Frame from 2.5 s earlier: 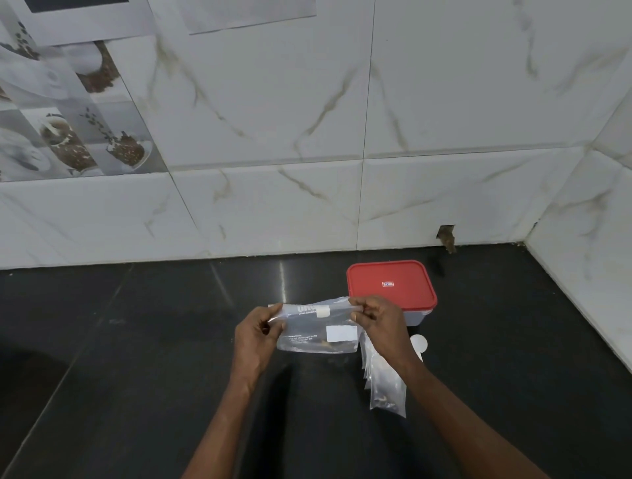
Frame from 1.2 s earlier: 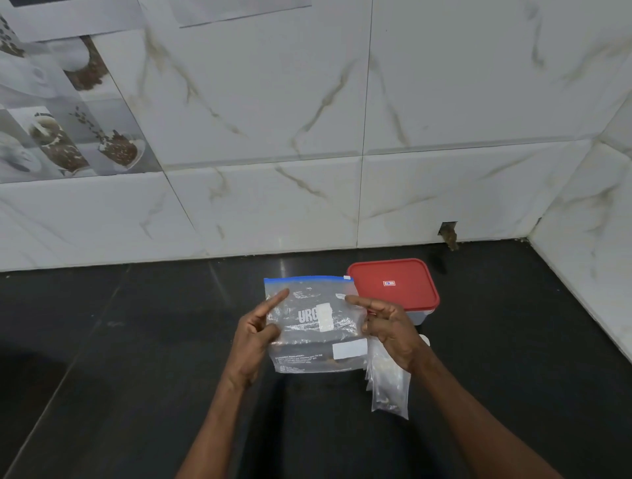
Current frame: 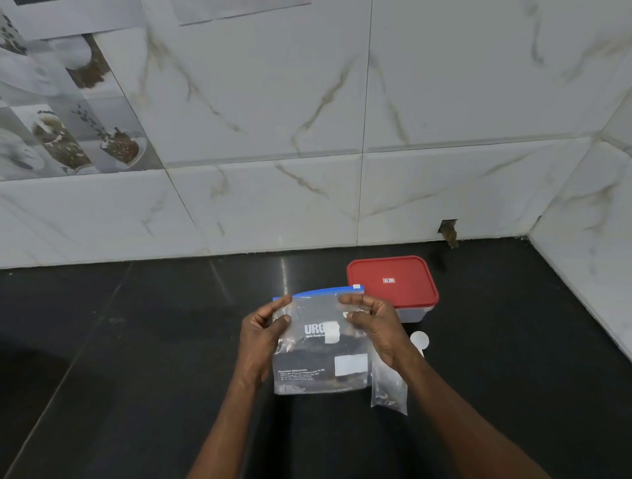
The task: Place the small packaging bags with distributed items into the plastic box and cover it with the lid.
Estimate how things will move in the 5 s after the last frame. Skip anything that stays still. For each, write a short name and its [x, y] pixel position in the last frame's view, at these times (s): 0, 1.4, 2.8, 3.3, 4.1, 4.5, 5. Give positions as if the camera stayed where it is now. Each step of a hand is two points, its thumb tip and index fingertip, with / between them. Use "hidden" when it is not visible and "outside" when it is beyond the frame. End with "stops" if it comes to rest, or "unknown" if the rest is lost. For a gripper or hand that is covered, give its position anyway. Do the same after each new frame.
large zip bag with blue seal: [321, 341] [314, 308] stops
small clear packets of dark items: [389, 385] [389, 385] [389, 385] [390, 377] [400, 369] stops
left hand: [291, 320]/[291, 300] [288, 298]/[281, 265] [322, 314]/[309, 292] [386, 354]/[374, 338] [353, 285]/[355, 290] [350, 296]/[354, 295] [348, 291]/[350, 294]
right hand: [346, 318]/[341, 301] [342, 332]/[341, 332] [326, 346]/[335, 323] [395, 373]/[401, 364] [428, 281]/[430, 290] [430, 290]/[433, 290] [434, 283]/[438, 285]

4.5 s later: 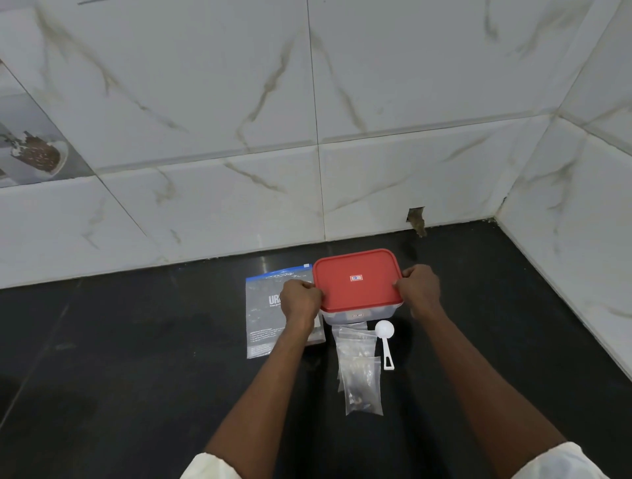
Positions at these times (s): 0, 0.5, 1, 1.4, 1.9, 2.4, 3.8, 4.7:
red plastic lid: [357, 279] [355, 277] [288, 375] [286, 385] [288, 384] [281, 386] stops
small clear packets of dark items: [361, 380] [361, 380] [361, 380] [361, 380] [341, 383] [361, 388] [355, 371] [370, 288]
left hand: [316, 299]/[320, 297] [314, 294]/[316, 297] [250, 388]/[244, 385] [249, 382]/[240, 378] [247, 385]/[243, 382] [338, 381]/[337, 380] [336, 368]/[337, 368] [316, 331]/[293, 316]
right hand: [399, 284]/[401, 284] [401, 277]/[406, 279] [346, 363]/[331, 357] [329, 369]/[320, 370] [346, 365]/[337, 356] [376, 385]/[377, 381] [368, 362]/[371, 355] [374, 288]/[373, 287]

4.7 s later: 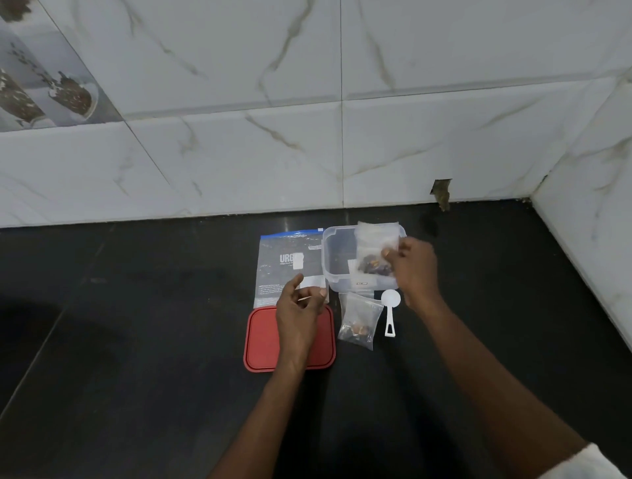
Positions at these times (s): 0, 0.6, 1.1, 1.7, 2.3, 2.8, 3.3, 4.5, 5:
small clear packets of dark items: [376, 252] [346, 261] [344, 262] [342, 260] [342, 260] [342, 260] [342, 260] [342, 260] [350, 261]
small clear packets of brown items: [359, 320] [359, 320] [359, 320] [361, 314] [369, 305] [368, 267] [365, 259] stops
left hand: [320, 289]/[301, 274] [331, 283]/[330, 263] [328, 284]/[328, 263] [358, 313]/[341, 298] [357, 295]/[359, 303] [346, 273]/[339, 267] [333, 306]/[330, 301] [325, 294]/[330, 290] unknown
right hand: [383, 255]/[383, 255] [357, 255]/[358, 254] [362, 260]/[361, 253] [377, 326]/[369, 329] [378, 305]/[379, 295] [383, 264]/[382, 272] [382, 247]/[380, 245] [369, 266]/[367, 253] [376, 264]/[374, 255]

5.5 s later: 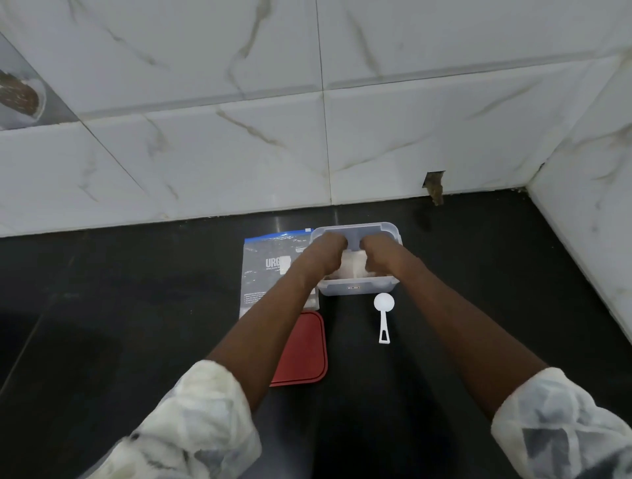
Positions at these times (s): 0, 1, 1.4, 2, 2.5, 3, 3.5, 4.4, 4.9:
red plastic lid: [300, 352] [280, 321] [341, 212] [355, 250] stops
small clear packets of dark items: [346, 266] [328, 266] [328, 266] hidden hidden hidden hidden hidden hidden
white measuring spoon: [383, 316] [383, 316] [383, 316] [383, 316] [383, 316] [383, 316] [383, 316] [374, 303] [382, 241]
left hand: [332, 249]/[335, 234] [224, 308]/[230, 305] [297, 220]/[298, 223] [312, 261]/[310, 253] [344, 236]/[332, 213] [344, 243]/[336, 223] [326, 233]/[310, 213] [296, 317]/[281, 286] [296, 318]/[293, 292]
right hand: [370, 256]/[365, 246] [331, 283]/[322, 278] [392, 207]/[390, 211] [404, 265]/[401, 256] [369, 234]/[380, 209] [366, 240]/[377, 216] [363, 238]/[376, 213] [379, 309]/[379, 312] [389, 239]/[391, 244]

